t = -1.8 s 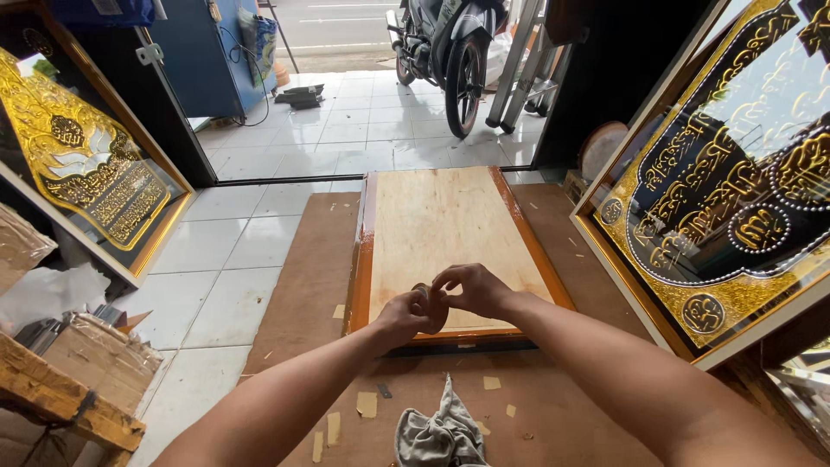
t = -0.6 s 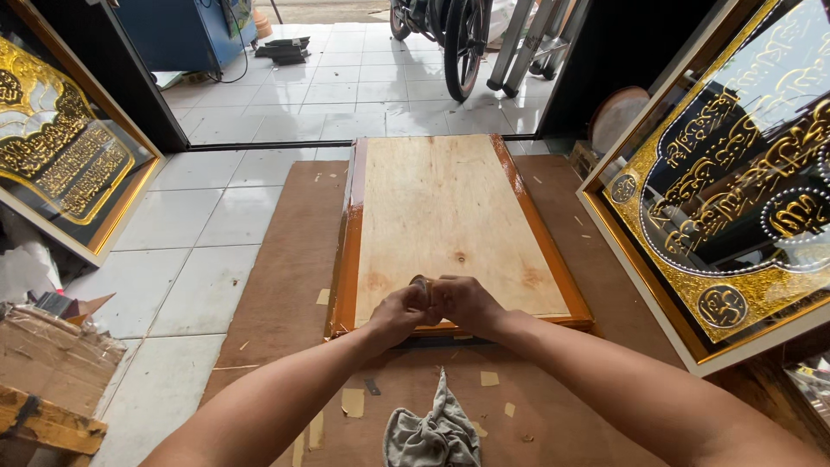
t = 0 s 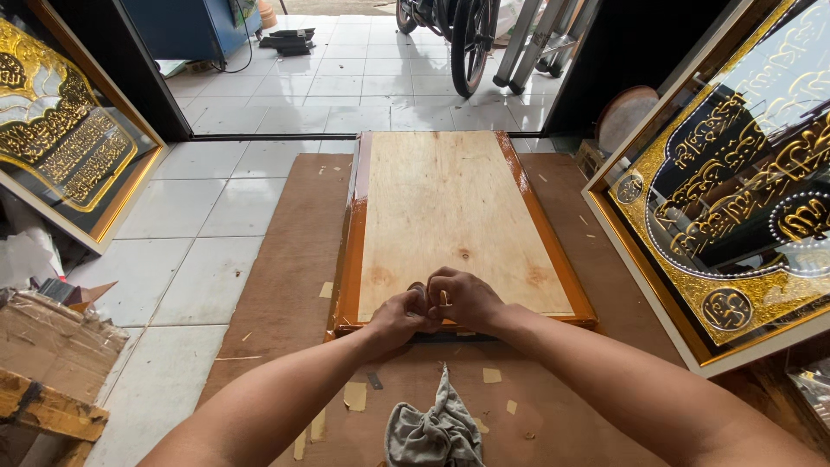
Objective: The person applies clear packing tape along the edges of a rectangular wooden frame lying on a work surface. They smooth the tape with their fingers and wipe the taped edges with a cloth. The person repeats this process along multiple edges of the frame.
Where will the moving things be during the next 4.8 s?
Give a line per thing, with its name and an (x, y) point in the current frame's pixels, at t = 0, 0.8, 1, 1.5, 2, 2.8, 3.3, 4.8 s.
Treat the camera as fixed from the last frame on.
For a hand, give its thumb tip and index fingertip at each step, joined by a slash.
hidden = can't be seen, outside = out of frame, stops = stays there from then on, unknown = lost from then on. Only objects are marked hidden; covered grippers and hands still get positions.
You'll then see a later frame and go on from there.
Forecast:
brown packing tape roll: (425, 306) (433, 303) (432, 307) (434, 311) (434, 322) (434, 316) (445, 321) (429, 314)
left hand: (435, 326)/(427, 313) (436, 316)/(435, 309) (436, 320)/(434, 313) (434, 320)/(433, 314) (438, 329)/(436, 321) (438, 329)/(434, 320) (443, 336)/(444, 327) (429, 326)/(432, 315)
right hand: (433, 309)/(438, 301) (435, 307)/(437, 297) (435, 311)/(440, 303) (439, 307)/(425, 276) (437, 316)/(431, 298) (438, 315)/(433, 283) (449, 302)/(445, 295) (447, 300)/(440, 282)

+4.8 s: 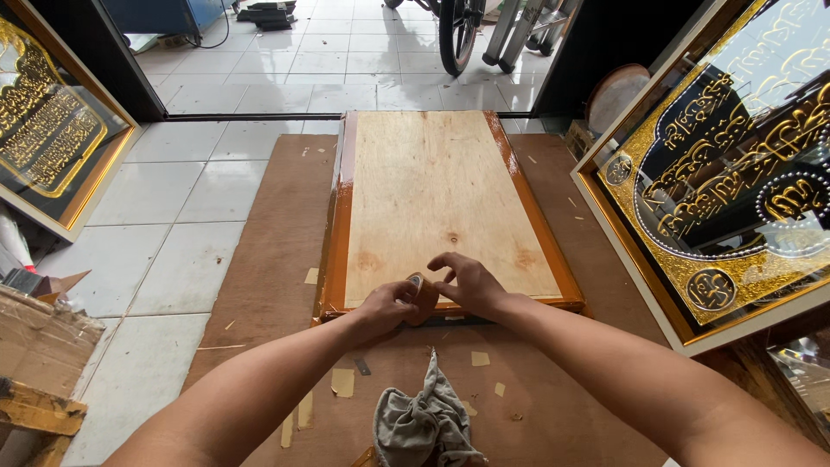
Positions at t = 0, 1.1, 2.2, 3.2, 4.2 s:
brown packing tape roll: (419, 298) (430, 304) (428, 310) (428, 297) (401, 297)
left hand: (420, 310)/(422, 299) (426, 321)/(430, 311) (423, 323)/(431, 316) (428, 311)/(430, 299) (392, 306)/(400, 277)
right hand: (437, 284)/(430, 266) (436, 290)/(434, 277) (438, 295)/(436, 283) (435, 281)/(432, 278) (581, 279)/(589, 273)

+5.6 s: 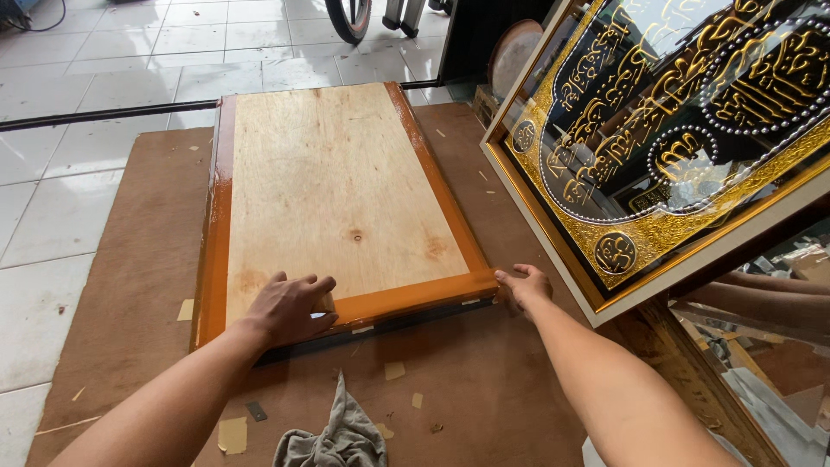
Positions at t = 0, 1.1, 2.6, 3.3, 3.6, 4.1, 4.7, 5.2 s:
brown packing tape roll: (316, 305) (320, 304) (154, 355) (159, 353) (140, 350) (158, 361) (169, 365) (184, 364)
grey cloth rag: (333, 438) (333, 438) (333, 438) (368, 359) (442, 337) (398, 369) (426, 314) (296, 328)
left hand: (335, 317)/(328, 293) (339, 316)/(331, 292) (177, 367)/(173, 323) (184, 355)/(181, 331) (164, 340)/(153, 318) (182, 360)/(179, 337) (192, 365)/(191, 339) (217, 352)/(220, 327)
right hand: (496, 273)/(517, 267) (485, 299)/(487, 277) (282, 420)/(318, 387) (354, 327)/(357, 334) (418, 304)/(428, 336) (361, 356)/(383, 356) (378, 331)/(386, 311) (295, 366)/(258, 335)

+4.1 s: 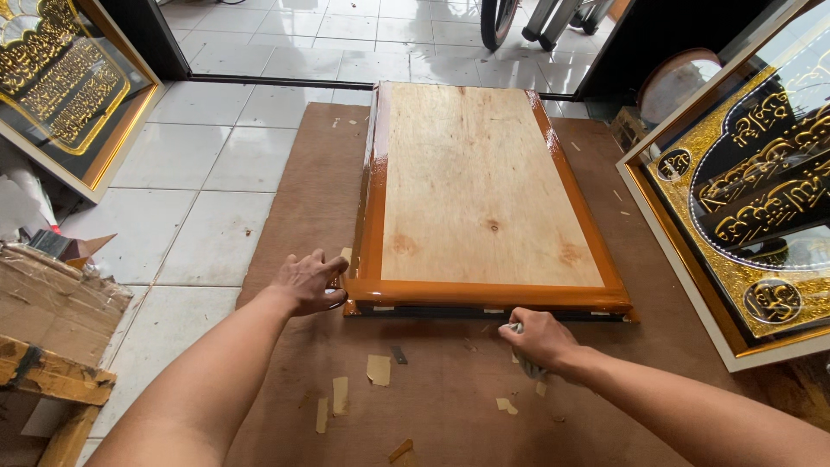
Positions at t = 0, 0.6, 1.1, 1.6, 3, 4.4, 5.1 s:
brown packing tape roll: (329, 288) (334, 294) (348, 297) (316, 302) (336, 307) (327, 302) (328, 301)
grey cloth rag: (528, 353) (549, 311) (443, 290) (625, 312) (462, 298) (374, 295) (465, 302)
left hand: (342, 293)/(341, 274) (346, 300)/(346, 279) (370, 294)/(372, 274) (454, 336)/(464, 299) (342, 336)/(347, 295) (345, 307)/(344, 285) (343, 313)/(354, 275)
right hand: (497, 331)/(513, 337) (499, 316)/(508, 299) (431, 325)/(405, 289) (582, 320)/(586, 293) (440, 342)/(422, 309) (390, 344)/(363, 326) (455, 328)/(447, 300)

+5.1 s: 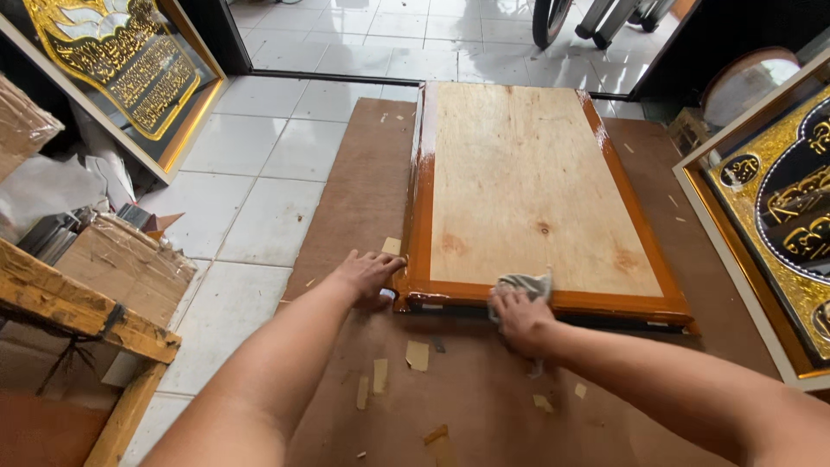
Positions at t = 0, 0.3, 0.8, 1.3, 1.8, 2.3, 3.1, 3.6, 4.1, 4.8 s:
brown packing tape roll: (380, 285) (377, 286) (381, 288) (381, 285) (380, 280) (372, 278) (372, 276) (374, 272) (342, 263) (370, 271)
grey cloth rag: (523, 296) (552, 322) stops
small dark cutter blade: (440, 345) (440, 345) (437, 329) (434, 314) (412, 274) (409, 276) (414, 275) (407, 273) (414, 304) (424, 354)
left hand: (392, 300)/(404, 263) (379, 291)/(397, 263) (377, 302)/(397, 268) (382, 291)/(398, 266) (388, 274)/(396, 273) (388, 292)/(386, 272) (391, 285)/(390, 264) (393, 284)/(392, 265) (362, 271)/(356, 251) (391, 282)/(385, 260)
right hand: (502, 324)/(495, 295) (446, 349)/(448, 338) (447, 353)/(440, 345) (431, 326)/(431, 323) (414, 280)/(416, 279) (410, 285)/(414, 279) (414, 281)/(416, 277) (409, 279)/(411, 275) (411, 326)/(410, 323) (410, 276)/(422, 278)

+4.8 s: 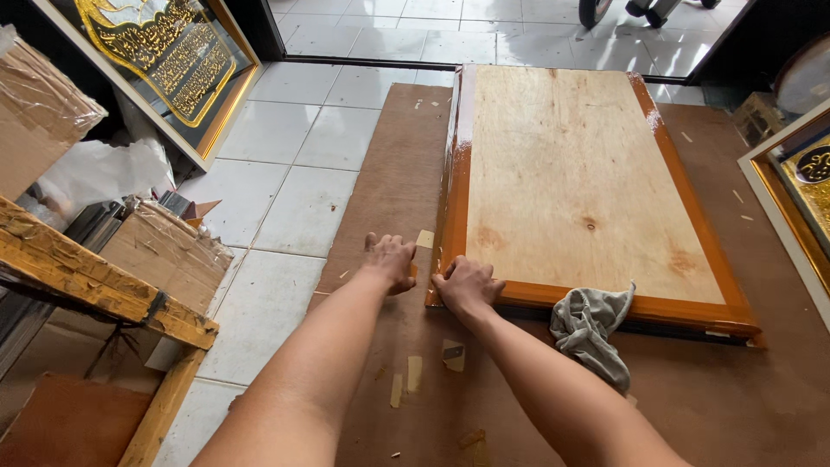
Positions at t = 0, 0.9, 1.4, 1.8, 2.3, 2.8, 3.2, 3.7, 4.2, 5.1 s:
brown packing tape roll: (394, 271) (388, 268) (441, 265) (510, 286) (563, 301) (459, 298) (393, 309) (411, 308) stops
grey cloth rag: (591, 330) (591, 330) (584, 345) outside stops
left hand: (415, 282)/(409, 259) (409, 272)/(401, 245) (443, 286)/(448, 249) (506, 308)/(513, 276) (577, 322)/(568, 292) (455, 322)/(475, 285) (381, 311)/(405, 301) (416, 328)/(428, 306) (431, 334)/(425, 313) (427, 335)/(428, 315)
right hand: (435, 277)/(448, 279) (435, 269)/(447, 267) (579, 347)/(565, 312) (563, 354)/(563, 366) (588, 297)/(593, 291) (717, 328)/(709, 325) (735, 357)/(738, 361) (753, 352)/(751, 355) stops

